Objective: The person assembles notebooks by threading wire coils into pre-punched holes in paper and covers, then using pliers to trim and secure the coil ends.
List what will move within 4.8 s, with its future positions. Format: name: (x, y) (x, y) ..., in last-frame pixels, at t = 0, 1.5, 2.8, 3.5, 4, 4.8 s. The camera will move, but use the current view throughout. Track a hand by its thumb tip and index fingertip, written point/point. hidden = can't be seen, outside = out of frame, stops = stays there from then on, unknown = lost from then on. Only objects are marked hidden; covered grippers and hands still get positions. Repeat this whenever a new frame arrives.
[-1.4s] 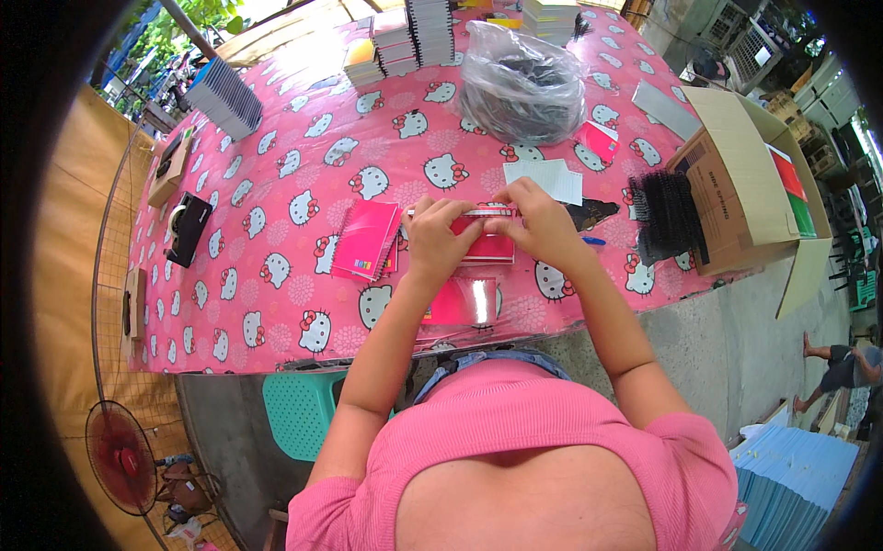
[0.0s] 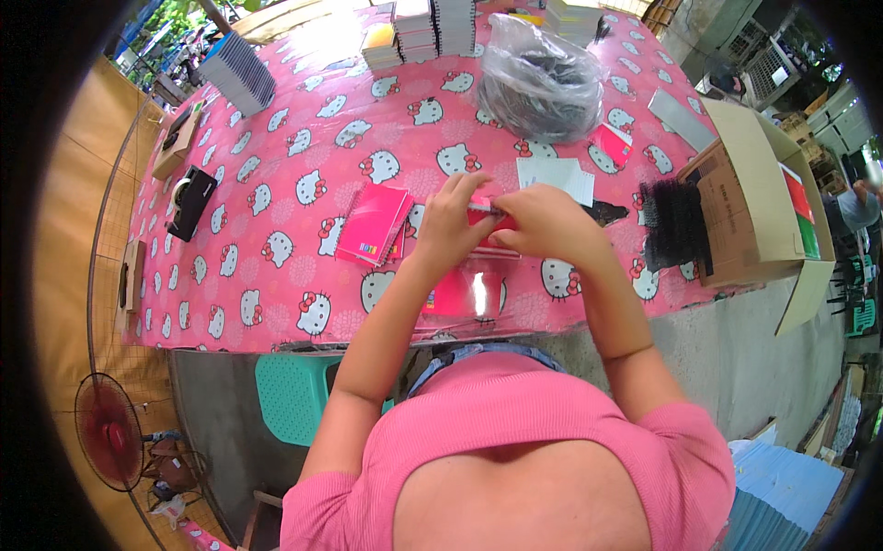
pink spiral notebook: (480, 220) (487, 220) (461, 207) (438, 288) (442, 289) (450, 283)
blue-handled pliers: (584, 242) (584, 242) (522, 201) (478, 203) (484, 206) (487, 212)
black wire coil: (486, 209) (500, 204) (497, 201) (452, 281) (457, 282) (471, 275)
left hand: (492, 216)/(485, 177) (460, 214)/(459, 199) (504, 254)/(491, 224) (446, 238)/(456, 173) (452, 239)/(463, 185) (461, 241)/(462, 196)
right hand: (501, 229)/(507, 212) (571, 191)/(584, 168) (494, 218)/(503, 208) (484, 223)/(479, 175) (494, 224)/(495, 177) (494, 229)/(505, 187)

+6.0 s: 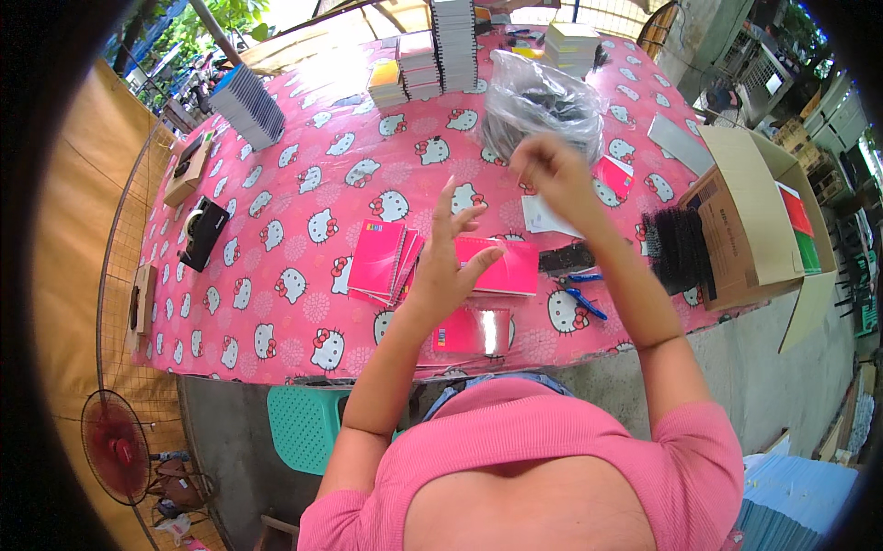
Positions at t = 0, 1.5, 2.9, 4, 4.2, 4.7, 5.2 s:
pink spiral notebook: (499, 266) (458, 265) (454, 272) (456, 269) (454, 266) (459, 267) (470, 266)
left hand: (489, 242)/(453, 183) (456, 263)/(460, 254) (454, 277)/(456, 250) (459, 272)/(460, 246) (458, 269)/(459, 245) (459, 267)/(461, 249) (445, 265)/(447, 251)
right hand: (523, 159)/(524, 153) (473, 301)/(476, 260) (472, 306)/(477, 268) (480, 283)/(478, 267) (478, 281)/(484, 270) (482, 278)/(485, 263) (578, 207)/(584, 204)

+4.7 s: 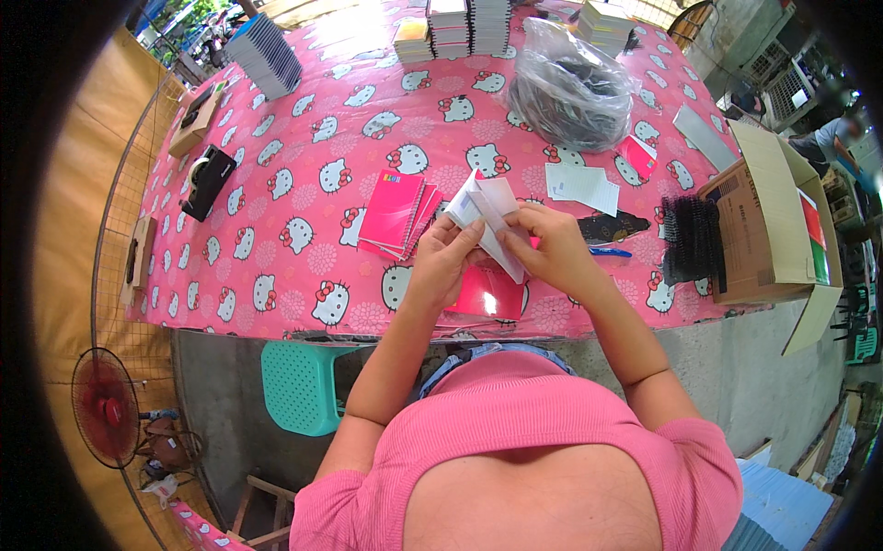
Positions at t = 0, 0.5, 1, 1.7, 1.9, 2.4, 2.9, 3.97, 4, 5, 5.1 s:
pink spiral notebook: (481, 222) (489, 224) (484, 214) (498, 219) (506, 219) (509, 221) stops
black wire coil: hidden hidden hidden hidden hidden hidden hidden (549, 221) (549, 221) (530, 221) (526, 218)
left hand: (479, 223)/(481, 206) (462, 222)/(465, 208) (466, 208)/(472, 203) (488, 218)/(466, 181) (496, 221)/(482, 179) (522, 217)/(518, 209) (528, 221)/(525, 211) (528, 226)/(527, 213) (528, 226)/(527, 213) (528, 228)/(527, 186) (523, 224)/(522, 177)
right hand: (502, 236)/(507, 222) (596, 180)/(602, 178) (500, 243)/(490, 211) (518, 226)/(530, 206) (517, 224)/(531, 205) (646, 202)/(651, 203) (651, 204)/(652, 197) (542, 227)/(551, 213) (543, 223)/(552, 211) (544, 242)/(552, 230) (539, 237)/(548, 224)

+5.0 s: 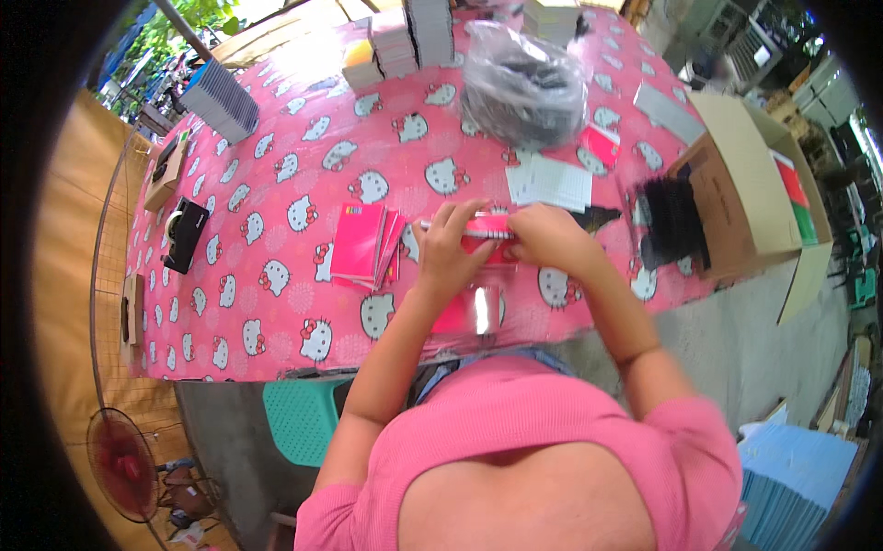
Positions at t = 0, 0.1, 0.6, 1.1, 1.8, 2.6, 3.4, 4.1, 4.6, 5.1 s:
pink spiral notebook: (477, 237) (477, 236) (472, 234) (465, 235) (457, 239) (482, 235) (477, 268) stops
blue-handled pliers: (580, 265) (580, 265) (580, 265) (580, 265) (580, 265) (524, 280) (548, 233) (545, 231) (547, 233) (564, 248)
black wire coil: (494, 234) (489, 232) (474, 224) (460, 219) (452, 220) (506, 228) (499, 259) stops
left hand: (493, 242)/(484, 200) (487, 239)/(478, 192) (480, 237)/(474, 183) (452, 231)/(446, 214) (443, 228)/(440, 209) (485, 260)/(486, 248) (518, 236)/(513, 199) (518, 245)/(527, 213) (521, 243)/(519, 202) (522, 238)/(518, 197)
right hand: (510, 254)/(518, 240) (504, 249)/(512, 235) (489, 249)/(492, 231) (477, 250)/(488, 233) (467, 229)/(471, 211) (522, 289)/(525, 259) (547, 244)/(552, 220) (543, 246)/(561, 228) (548, 243)/(560, 220) (550, 262)/(566, 245)

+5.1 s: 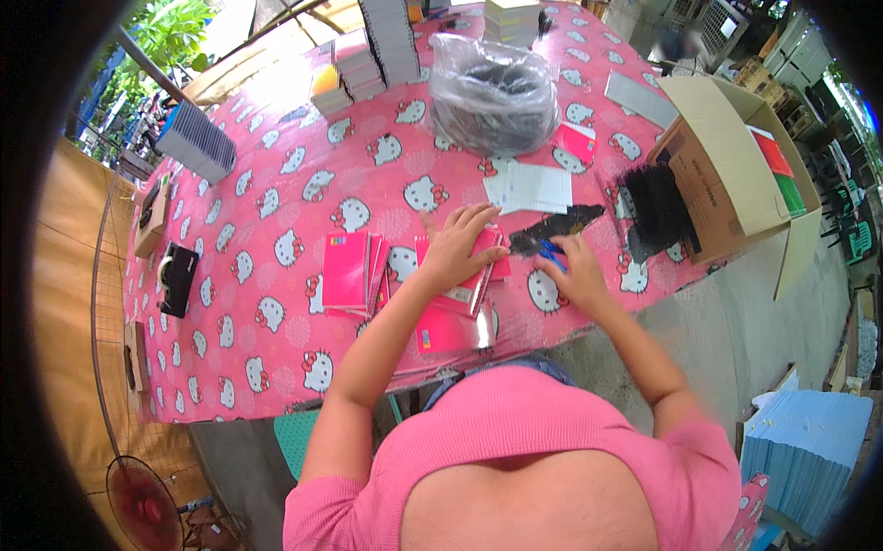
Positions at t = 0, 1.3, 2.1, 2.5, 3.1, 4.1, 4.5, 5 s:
pink spiral notebook: (466, 280) (338, 271) (346, 275) stops
blue-handled pliers: (549, 252) (555, 276) stops
glossy pink notebook cover: (455, 329) (455, 329) (456, 325) (420, 384) (450, 345) (455, 324) stops
stack of punched lined pages: hidden hidden hidden (444, 330) hidden (458, 309) (455, 309) (457, 320)
loose white sheets: (528, 187) (528, 187) (521, 194) (493, 343) (462, 316) (452, 326) stops
black wire coil: (487, 275) (315, 267) (324, 273) stops
left hand: (506, 247)/(497, 207) (327, 281)/(305, 275) (439, 327)/(429, 304) (387, 372)/(382, 360) (440, 327)/(417, 305) (455, 325)/(417, 293) (429, 311)/(413, 296) (430, 310)/(428, 303)
right hand: (538, 267)/(552, 247) (515, 195)/(516, 179) (534, 194)/(534, 168) (501, 315)/(495, 302) (497, 312)/(514, 289) (477, 319)/(482, 301) (486, 300)/(493, 295) (475, 313)/(484, 301)

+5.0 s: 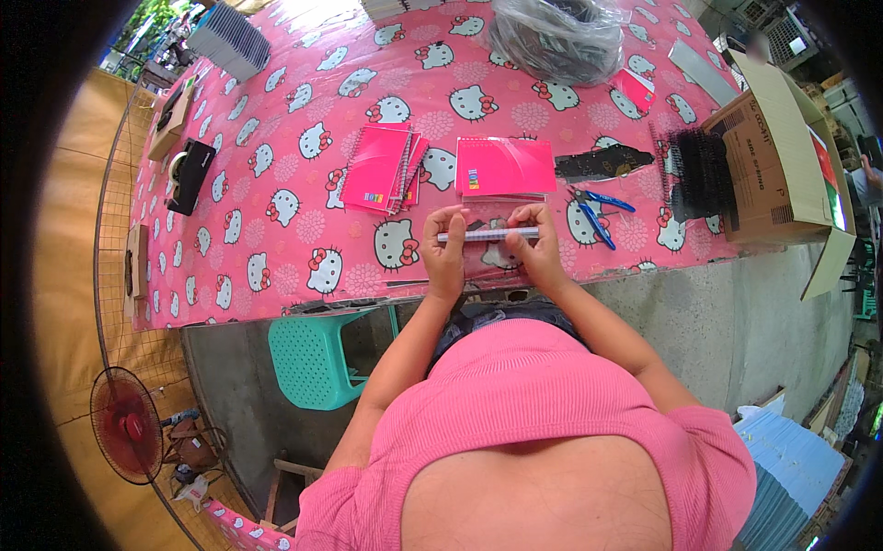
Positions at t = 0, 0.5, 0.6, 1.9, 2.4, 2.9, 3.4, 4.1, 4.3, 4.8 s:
glossy pink notebook cover: (487, 238) (502, 241) (503, 241) (492, 240) (493, 240) (500, 239) (501, 167) (503, 160) (499, 163) (493, 161)
stack of punched lined pages: (487, 234) (500, 238) (502, 239) (491, 238) (491, 237) (499, 236) (499, 158) (501, 147) (496, 150) (478, 141)
black wire coil: hidden hidden hidden (537, 235) (530, 234) (533, 202) (536, 161) (509, 146) (504, 149) (480, 140)
left hand: (460, 218)/(460, 211) (477, 227)/(470, 238) (480, 230)/(473, 238) (508, 241)/(508, 233) (516, 241)/(511, 233) (510, 244)/(504, 231) (518, 171)/(513, 159) (519, 170)/(506, 118) (515, 164)/(495, 106) (485, 155)/(473, 119)
right hand: (509, 229)/(520, 220) (509, 245)/(529, 236) (512, 243)/(532, 235) (545, 234)/(537, 224) (534, 244)/(530, 231) (526, 240)/(530, 225) (549, 161)/(555, 153) (537, 174)/(536, 161) (529, 172)/(532, 160) (510, 166)/(513, 151)

